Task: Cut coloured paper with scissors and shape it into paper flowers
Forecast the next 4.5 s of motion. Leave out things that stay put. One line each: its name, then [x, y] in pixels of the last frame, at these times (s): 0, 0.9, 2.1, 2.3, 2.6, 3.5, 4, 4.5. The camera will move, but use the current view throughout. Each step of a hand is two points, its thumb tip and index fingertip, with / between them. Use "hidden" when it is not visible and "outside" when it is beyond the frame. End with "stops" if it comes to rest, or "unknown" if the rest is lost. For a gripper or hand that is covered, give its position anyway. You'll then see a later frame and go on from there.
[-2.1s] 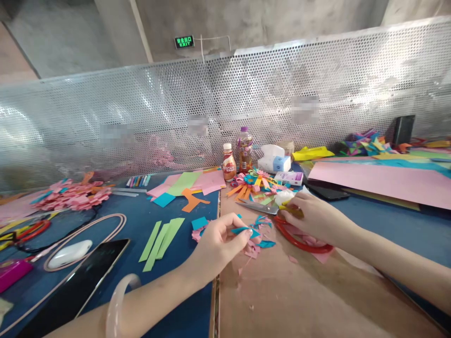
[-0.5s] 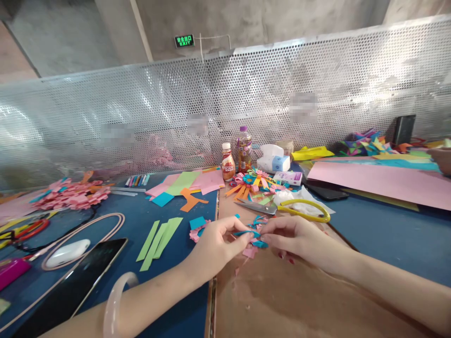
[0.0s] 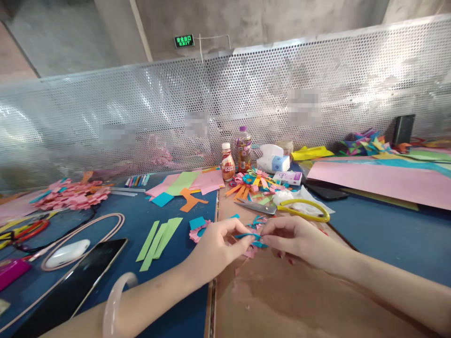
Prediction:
folded blue paper strip: [249, 237] [239, 221] [239, 223] [240, 222] [239, 222] [240, 224] stops
left hand: [254, 237]/[253, 242] [244, 221]/[242, 217] [245, 222]/[245, 224] [243, 221]/[245, 218] [243, 222]/[244, 219] [245, 224]/[245, 224] stops
right hand: [261, 239]/[260, 246] [267, 243]/[258, 241] [267, 245]/[254, 243] [270, 245]/[259, 244] [272, 243]/[266, 246] [271, 242]/[268, 248] [270, 245]/[266, 250] [272, 238]/[270, 243]

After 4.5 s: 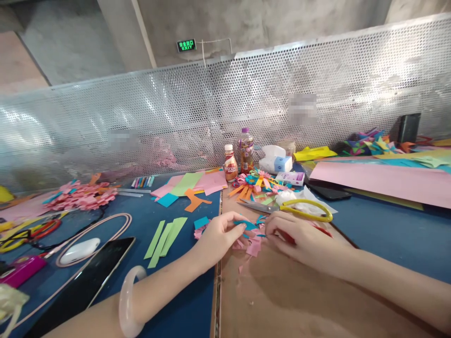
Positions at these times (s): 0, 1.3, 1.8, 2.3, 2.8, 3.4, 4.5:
folded blue paper strip: [245, 225] [247, 227] [252, 231] [252, 233] stops
left hand: [250, 225]/[250, 224] [249, 226]/[250, 223] [251, 233]/[256, 229] [256, 240]/[258, 232] stops
right hand: [274, 236]/[273, 241] [268, 231]/[266, 234] [264, 236]/[266, 236] [264, 239]/[266, 239] [264, 238]/[266, 239] [264, 236]/[262, 239] [264, 236]/[260, 240]

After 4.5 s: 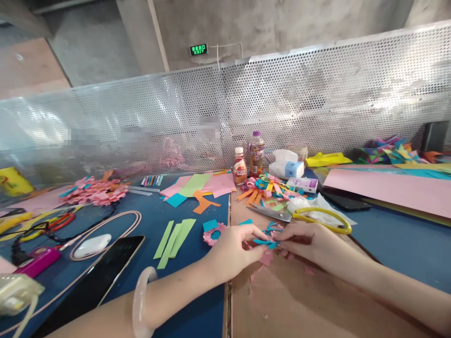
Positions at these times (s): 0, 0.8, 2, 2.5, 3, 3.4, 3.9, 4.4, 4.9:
folded blue paper strip: [265, 243] [266, 242] [270, 244] [272, 246] [273, 248] [264, 233] [265, 232] [254, 222] [225, 199]
left hand: [267, 249]/[274, 242] [268, 248]/[272, 240] [266, 250]/[275, 243] [269, 252]/[276, 244] [270, 253]/[277, 245] [267, 240]/[269, 235] [267, 240]/[271, 235] [256, 222]/[259, 221] [228, 202]/[229, 200]
right hand: [278, 244]/[273, 248] [281, 245]/[274, 248] [346, 195]/[336, 191] [355, 188]/[345, 189] unknown

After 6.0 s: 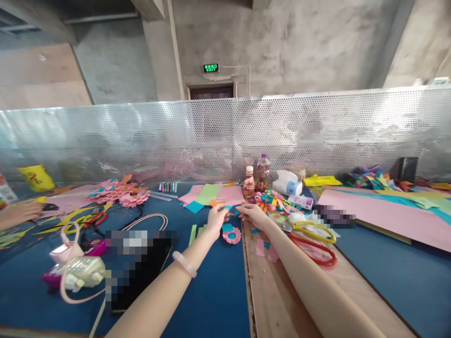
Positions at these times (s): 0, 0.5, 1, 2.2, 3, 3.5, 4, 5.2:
right hand: [237, 207]/[234, 207] [236, 207]/[235, 211] [236, 208]/[237, 211] [236, 210]/[236, 212] [235, 211]/[236, 213] [235, 214]/[236, 214] stops

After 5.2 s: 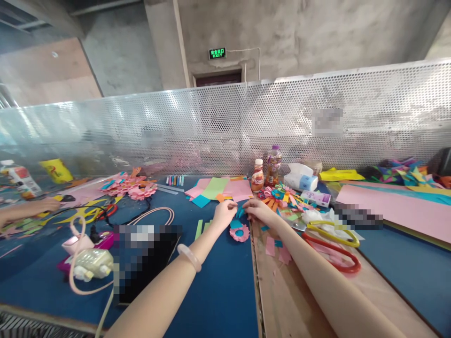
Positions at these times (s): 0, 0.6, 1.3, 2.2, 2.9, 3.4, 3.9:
small blue paper square: [236, 224] [236, 224] [236, 224] [236, 208] [236, 201] stops
left hand: [237, 209]/[239, 206] [238, 212]/[241, 212] [235, 233]/[244, 221] [240, 216]/[238, 211] [241, 204]/[239, 205] [240, 202]/[240, 204] [244, 204]/[245, 203]
right hand: [245, 211]/[243, 209] [246, 207]/[244, 209] [247, 208]/[245, 209] [247, 199]/[246, 204] [241, 200]/[239, 204] stops

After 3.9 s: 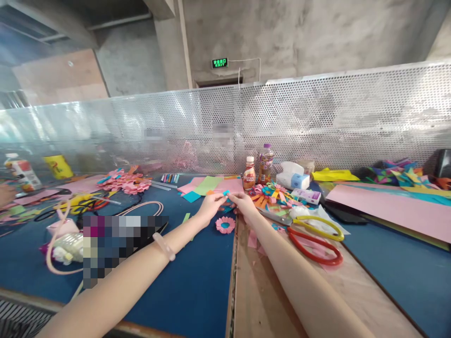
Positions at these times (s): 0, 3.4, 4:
left hand: [229, 198]/[231, 197] [219, 205]/[217, 196] [227, 210]/[234, 201]
right hand: [229, 193]/[228, 198] [240, 190]/[240, 190] [229, 204]/[229, 204]

